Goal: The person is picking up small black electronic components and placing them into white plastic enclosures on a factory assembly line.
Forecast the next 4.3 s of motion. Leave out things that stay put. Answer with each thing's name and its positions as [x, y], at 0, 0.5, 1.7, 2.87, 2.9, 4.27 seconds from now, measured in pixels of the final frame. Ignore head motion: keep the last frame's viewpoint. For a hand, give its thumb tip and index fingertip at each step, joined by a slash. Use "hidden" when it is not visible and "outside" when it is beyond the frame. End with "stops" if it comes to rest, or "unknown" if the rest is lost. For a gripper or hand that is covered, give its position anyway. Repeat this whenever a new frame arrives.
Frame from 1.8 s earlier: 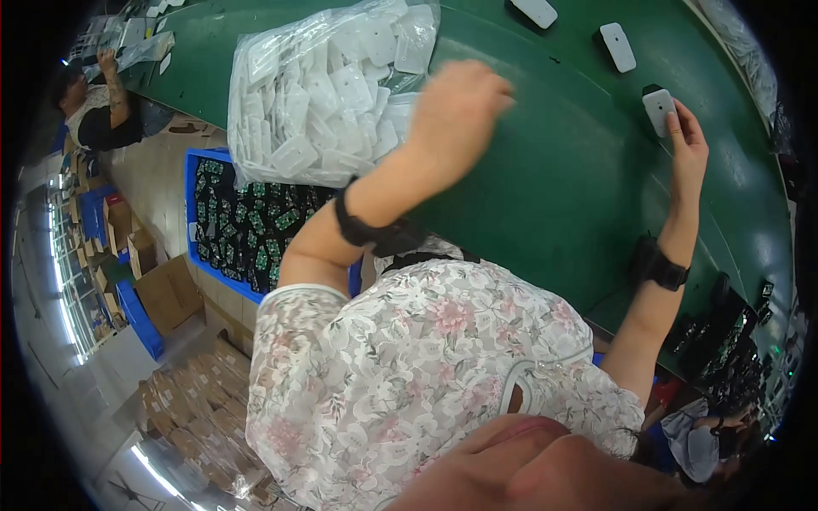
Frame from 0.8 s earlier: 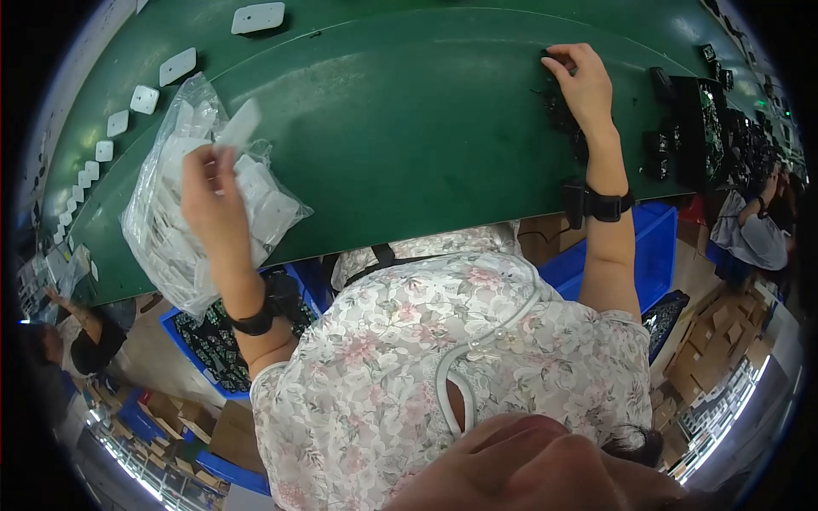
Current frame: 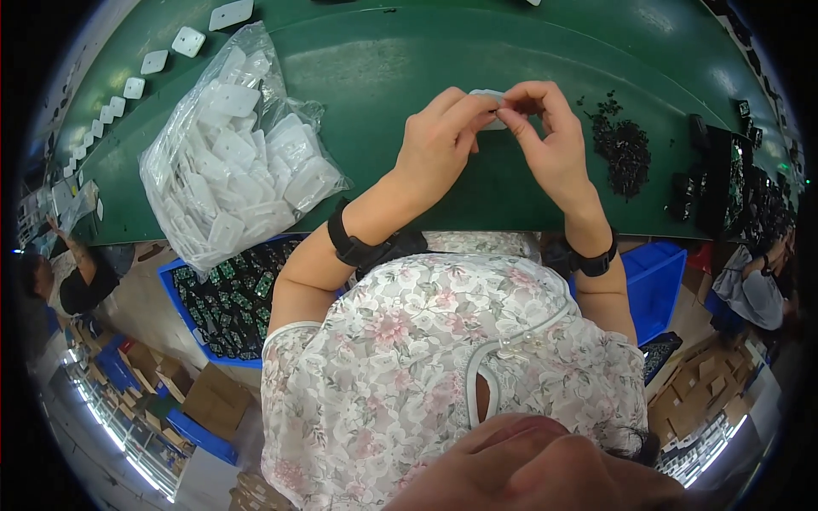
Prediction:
white plastic cover: [487, 109] [484, 99] [455, 124] [448, 95] [446, 94] [468, 101]
small black pin: [497, 106] [475, 102] [478, 120] [450, 93] [449, 92] hidden
black charger housing: hidden hidden hidden [493, 108] [485, 103] [458, 111]
left hand: [477, 115]/[496, 103] [466, 107]/[468, 89] [457, 107]/[465, 97] [417, 105]/[436, 68] [417, 106]/[437, 68] [395, 124]/[437, 97]
right hand: [504, 112]/[509, 95] [491, 107]/[497, 102] [529, 132]/[537, 112] [513, 130]/[517, 98] [506, 125]/[509, 93] [486, 126]/[469, 96]

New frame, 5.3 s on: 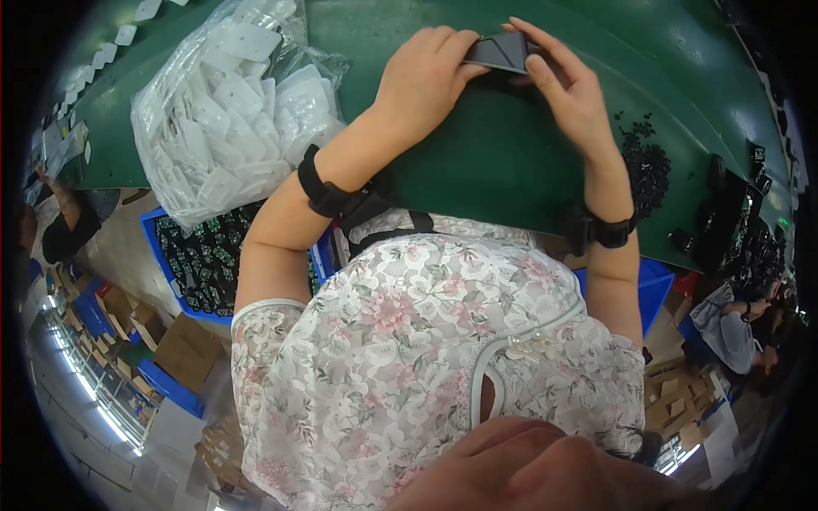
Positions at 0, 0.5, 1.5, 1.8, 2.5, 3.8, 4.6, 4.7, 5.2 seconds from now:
white plastic cover: [496, 66] [516, 39] outside stops
white plastic cover: hidden hidden hidden [271, 32] [502, 98] [518, 84] [515, 104] [517, 109] [454, 65]
small black pin: hidden hidden hidden hidden hidden [507, 88] [508, 105] [508, 107] [452, 57]
black charger housing: hidden hidden hidden hidden [685, 231] [685, 231] [685, 231] [685, 231] [644, 195]
left hand: [473, 70]/[477, 40] [503, 53]/[497, 46] [245, 49]/[249, 32] [255, 38]/[260, 24] [488, 96]/[502, 86] [498, 93]/[502, 84] [501, 108]/[501, 106] [502, 107]/[510, 104] [454, 30]/[454, 27]
right hand: [523, 59]/[511, 33] [544, 58]/[539, 31] [640, 16]/[641, 10] [678, 122]/[679, 114] [605, 95]/[609, 91] [523, 99]/[530, 95] [514, 114]/[532, 106] [518, 115]/[536, 112] [676, 246]/[687, 221]

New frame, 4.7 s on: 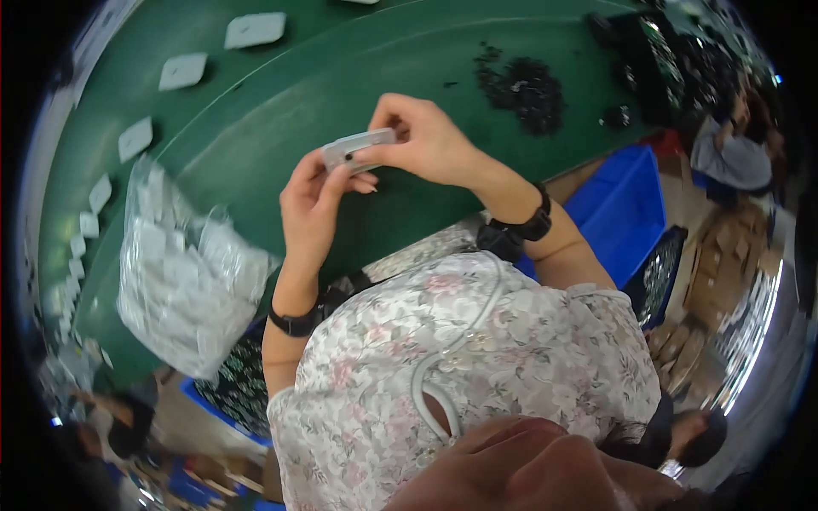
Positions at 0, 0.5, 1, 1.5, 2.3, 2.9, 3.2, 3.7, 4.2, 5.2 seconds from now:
white plastic cover: [358, 151] [303, 146] [320, 121] [315, 152] [322, 116] [329, 86] outside outside outside outside
small black pin: [349, 156] [297, 141] [320, 125] hidden hidden hidden hidden hidden hidden hidden
black charger housing: [616, 118] [539, 123] [403, 150] [318, 147] [307, 154] [298, 101] outside outside outside [319, 21]
left hand: [342, 161]/[351, 150] [281, 121]/[283, 117] [318, 144]/[289, 118] [300, 166]/[294, 126] [314, 173]/[316, 131] [339, 124]/[335, 116] [204, 209]/[198, 201] [158, 222]/[138, 199] [170, 231]/[149, 212] [339, 167]/[333, 149]
right hand: [361, 156]/[376, 138] [622, 132]/[615, 100] [422, 159]/[424, 120] [362, 141]/[340, 113] [361, 146]/[330, 122] [347, 78]/[338, 41] outside outside outside [351, 146]/[340, 134]

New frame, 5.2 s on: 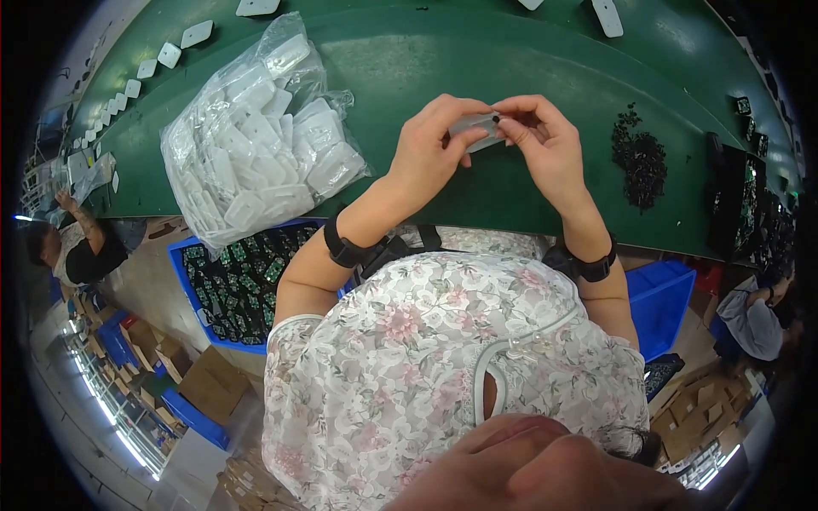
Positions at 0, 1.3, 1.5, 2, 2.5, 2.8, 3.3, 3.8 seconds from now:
white plastic cover: [477, 130] [492, 110] [488, 112] [517, 136] [446, 96] [465, 92] [489, 112] [498, 106]
small black pin: [496, 120] [486, 119] [489, 118] [498, 135] [437, 88] [459, 89] hidden hidden
black charger housing: hidden hidden hidden [728, 158] [720, 154] [682, 106] [494, 101] [492, 104]
left hand: [479, 131]/[484, 113] [482, 124]/[476, 120] [479, 121]/[474, 120] [487, 141]/[497, 137] [425, 67]/[422, 48] [461, 118]/[455, 76] [448, 114]/[474, 79] [451, 133]/[480, 100]
right hand: [503, 120]/[497, 105] [494, 120]/[497, 118] [500, 117]/[510, 106] [509, 141]/[523, 129] [713, 159]/[729, 156] [678, 110]/[684, 99] [514, 120]/[505, 89] [517, 128]/[498, 100]

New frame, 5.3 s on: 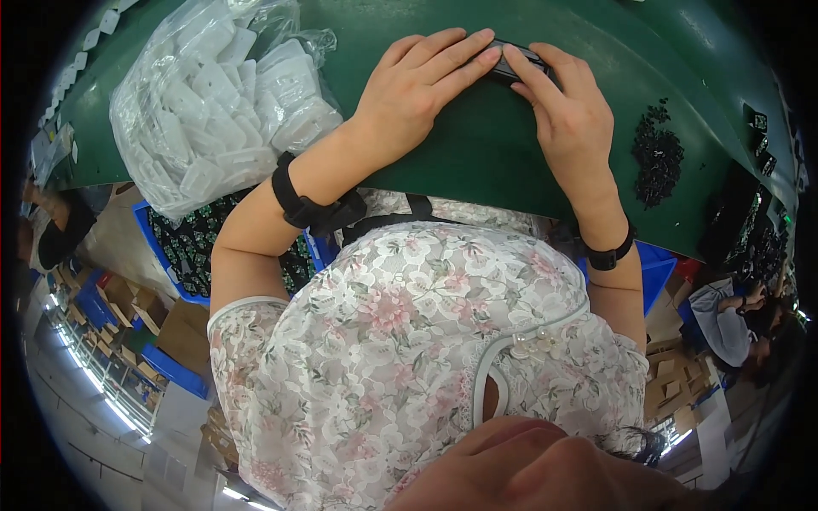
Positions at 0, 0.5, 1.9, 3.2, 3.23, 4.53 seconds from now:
white plastic cover: [511, 66] [526, 65] [666, 13] stops
black charger housing: [514, 61] [535, 49] [705, 32] stops
clear bag of white covers: [215, 109] [215, 109] [205, 123] [207, 96] [207, 89] [228, 83]
left hand: [444, 80]/[496, 52] [494, 58]/[508, 32] [144, 79]/[136, 65] [345, 132]/[333, 115] [348, 133]/[330, 109] [495, 75]/[515, 69]
right hand: [525, 83]/[511, 49] [545, 48]/[535, 21] unknown

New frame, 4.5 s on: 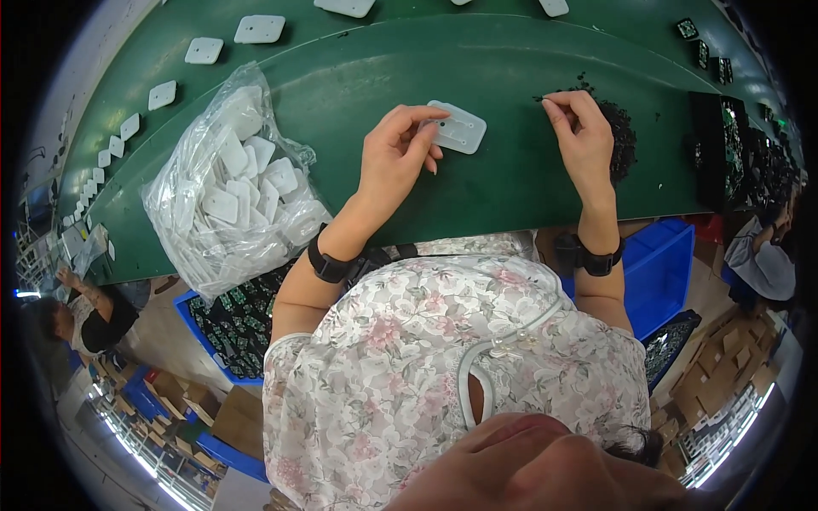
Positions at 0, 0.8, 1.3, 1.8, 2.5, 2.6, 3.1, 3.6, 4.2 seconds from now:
white plastic cover: [455, 128] [465, 115] [463, 108] [464, 128] [396, 110] [394, 111] [438, 110] [450, 118] [481, 100]
small black pin: [539, 98] [457, 113] [457, 119] [433, 112] [402, 103] [401, 107] [442, 109] hidden hidden
black charger housing: hidden hidden hidden hidden hidden [673, 122] [500, 136] [450, 111] [473, 84]
left hand: [433, 126]/[446, 115] [445, 120]/[445, 103] [450, 124]/[448, 121] [456, 135]/[457, 134] [402, 96]/[386, 69] [413, 117]/[386, 81] [415, 126]/[424, 89] [398, 139]/[424, 103] [457, 115]/[450, 87]
right hand: [547, 105]/[549, 103] [473, 116]/[479, 110] [462, 122]/[469, 120] [471, 135]/[489, 120] [695, 155]/[707, 133] [672, 130]/[694, 114] [513, 155]/[504, 121] [465, 125]/[441, 99] [486, 98]/[486, 50]

